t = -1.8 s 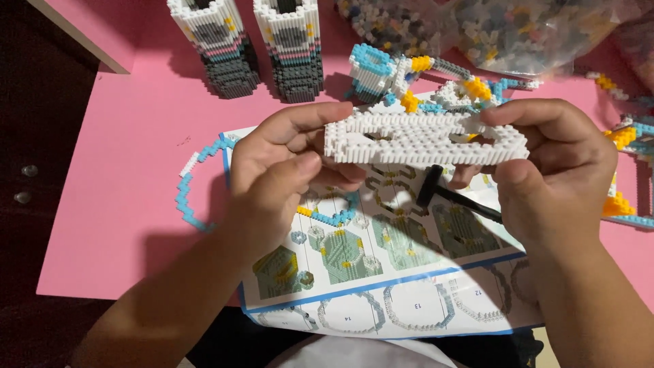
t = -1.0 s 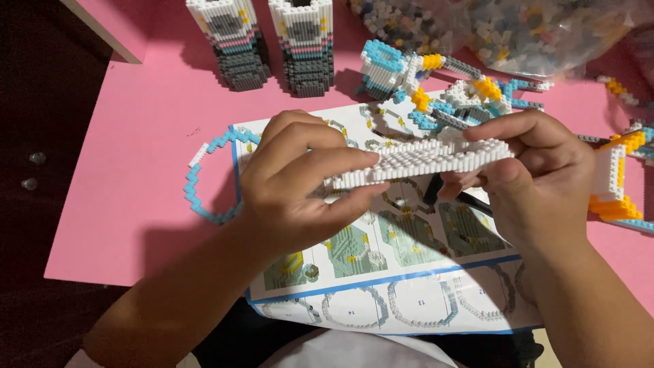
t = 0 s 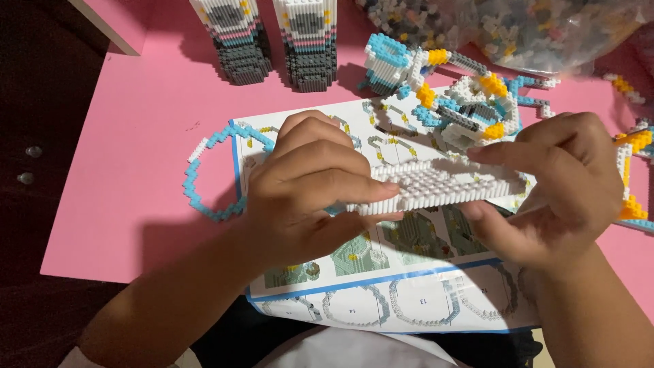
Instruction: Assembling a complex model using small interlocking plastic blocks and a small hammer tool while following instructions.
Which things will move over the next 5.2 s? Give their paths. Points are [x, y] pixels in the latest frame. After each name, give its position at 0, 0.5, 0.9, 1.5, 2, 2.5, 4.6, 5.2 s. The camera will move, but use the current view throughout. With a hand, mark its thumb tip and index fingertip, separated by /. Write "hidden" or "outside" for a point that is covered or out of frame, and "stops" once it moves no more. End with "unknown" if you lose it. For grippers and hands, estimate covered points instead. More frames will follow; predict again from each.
white block plate with two holes: [434, 187] [422, 187] [423, 176] [428, 176] [432, 190] [443, 205] [427, 260] [414, 262]
left hand: [387, 220]/[394, 195] [399, 198]/[385, 176] [390, 199]/[384, 182] [390, 210]/[380, 188] [379, 239]/[373, 223] [357, 242]/[374, 250] [389, 235]/[391, 253] [367, 298]/[432, 218]
right hand: [465, 200]/[483, 150] [456, 192]/[467, 167] [454, 197]/[462, 164] [512, 162]/[471, 178] [482, 176]/[486, 196] [479, 208]/[504, 217] [564, 270]/[581, 216] [559, 242]/[562, 225]

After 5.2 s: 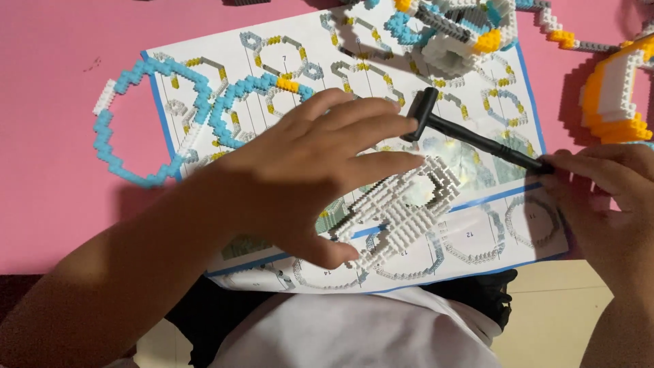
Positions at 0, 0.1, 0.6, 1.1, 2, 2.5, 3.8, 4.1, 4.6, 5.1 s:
white block plate with two holes: [396, 215] [394, 214] [390, 220] [372, 181] [369, 148] [372, 143] stops
small black hammer: [475, 138] [470, 141] [506, 175] [487, 183] [391, 237] [407, 241] [331, 206] [359, 201] [357, 191] [342, 207]
left hand: [345, 260]/[416, 160] [347, 257]/[419, 169] [345, 281]/[429, 180] [371, 261]/[379, 114] [391, 217]/[334, 71] [395, 226]/[341, 69] [394, 218]/[341, 67] [394, 221]/[337, 69] stops
right hand: [551, 174]/[556, 154] [562, 180]/[558, 160] [603, 253]/[593, 265] [539, 222]/[566, 255] [538, 248]/[511, 252] [520, 268]/[513, 273] [467, 240]/[499, 263] [507, 246]/[523, 273] [464, 234]/[493, 251] [492, 248]/[512, 278]

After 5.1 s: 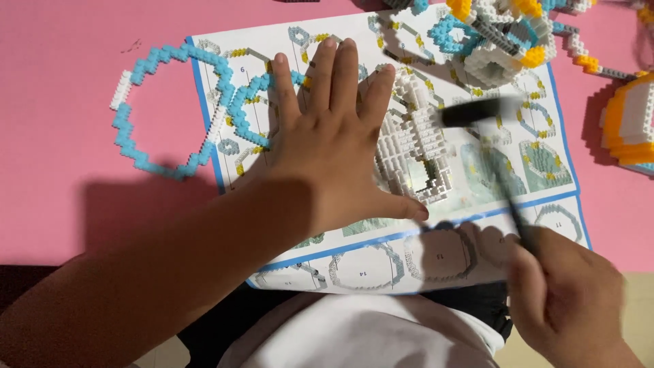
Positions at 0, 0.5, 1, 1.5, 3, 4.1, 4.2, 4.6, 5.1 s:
white block plate with two holes: [413, 139] [412, 137] [411, 138] [415, 139] [413, 141] [435, 158] [438, 157] [440, 158] [464, 166]
small black hammer: [498, 169] [477, 184] [485, 172] [487, 158] [489, 176] [497, 227] [463, 217] [562, 207] outside
left hand: [429, 221]/[387, 63] [429, 217]/[385, 62] [430, 218]/[384, 61] [430, 217]/[386, 60] [434, 222]/[377, 60] [409, 208]/[385, 127] [407, 204]/[388, 128] [410, 204]/[389, 126] [435, 208]/[419, 142]
right hand: [519, 249]/[539, 280] [491, 255]/[524, 286] [512, 248]/[530, 276] [485, 237]/[502, 259] [509, 253]/[485, 252] [494, 293]/[492, 301] [486, 288]/[499, 309] [545, 280]/[528, 331] [609, 281]/[573, 317]

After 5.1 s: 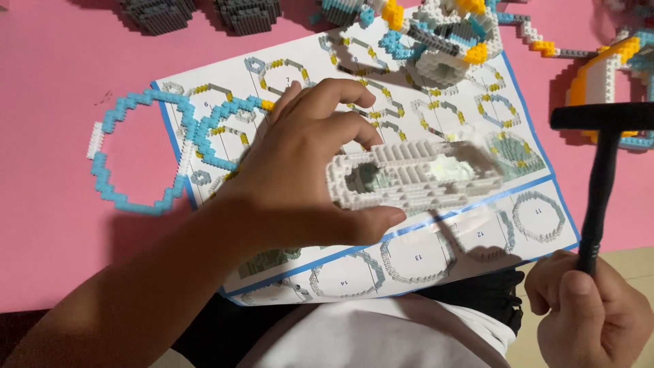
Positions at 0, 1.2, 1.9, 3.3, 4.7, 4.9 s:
white block plate with two holes: [414, 176] [400, 172] [400, 171] [475, 151] [468, 139] [475, 136]
small black hammer: [600, 184] [434, 190] [573, 158] [410, 105] stops
left hand: [387, 221]/[375, 156] [380, 210]/[369, 147] [379, 222]/[375, 132] [391, 181]/[358, 99] [350, 141]/[363, 122] [347, 144]/[349, 134]
right hand: [576, 270]/[554, 308] [467, 261]/[493, 286] [552, 241]/[545, 276] [512, 92]/[490, 97] [504, 103]/[512, 82] [520, 96]/[522, 82]

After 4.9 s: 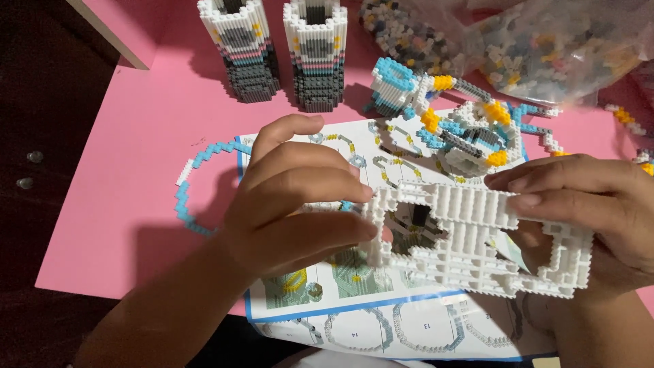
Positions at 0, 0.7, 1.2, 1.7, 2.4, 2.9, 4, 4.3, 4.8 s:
white block plate with two holes: [474, 239] [466, 201] [466, 211] [439, 192] [422, 213] [421, 211] [434, 200] [438, 197] [434, 223]
left hand: [372, 231]/[374, 226] [368, 230]/[337, 177] [361, 218]/[361, 187] [359, 207]/[380, 186] [401, 225]/[402, 212] [412, 243]/[409, 197] [381, 219]/[376, 191] [368, 212]/[360, 187] [412, 238]/[425, 221]
right hand: [521, 209]/[525, 198] [463, 229]/[490, 196] [477, 210]/[483, 176] [456, 224]/[519, 166] [440, 236]/[438, 220] [440, 234]/[438, 215] [486, 226]/[502, 204] [501, 195]/[514, 182] [445, 244]/[444, 212]

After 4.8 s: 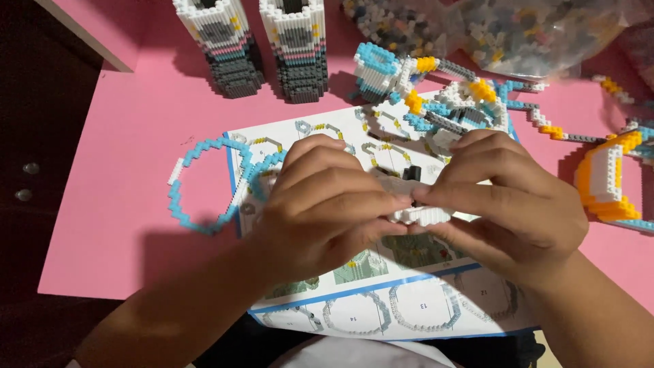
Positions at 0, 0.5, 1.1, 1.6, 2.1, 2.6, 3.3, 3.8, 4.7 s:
white block plate with two holes: [414, 202] [415, 185] [413, 170] [412, 154] [403, 172] [400, 180] [397, 171] [380, 177] [455, 141]
left hand: [392, 218]/[403, 200] [371, 204]/[374, 185] [387, 187]/[381, 164] [351, 157]/[355, 150] [368, 180]/[366, 145] [392, 205]/[372, 176] [375, 160]/[366, 160] [409, 136]/[430, 161] [370, 137]/[376, 144]
right hand: [427, 223]/[424, 192] [435, 207]/[451, 175] [422, 188]/[446, 162] [439, 174]/[464, 135] [435, 180]/[453, 157] [428, 211]/[457, 168] [438, 167]/[441, 160] [550, 152]/[481, 160] [508, 127]/[532, 104]

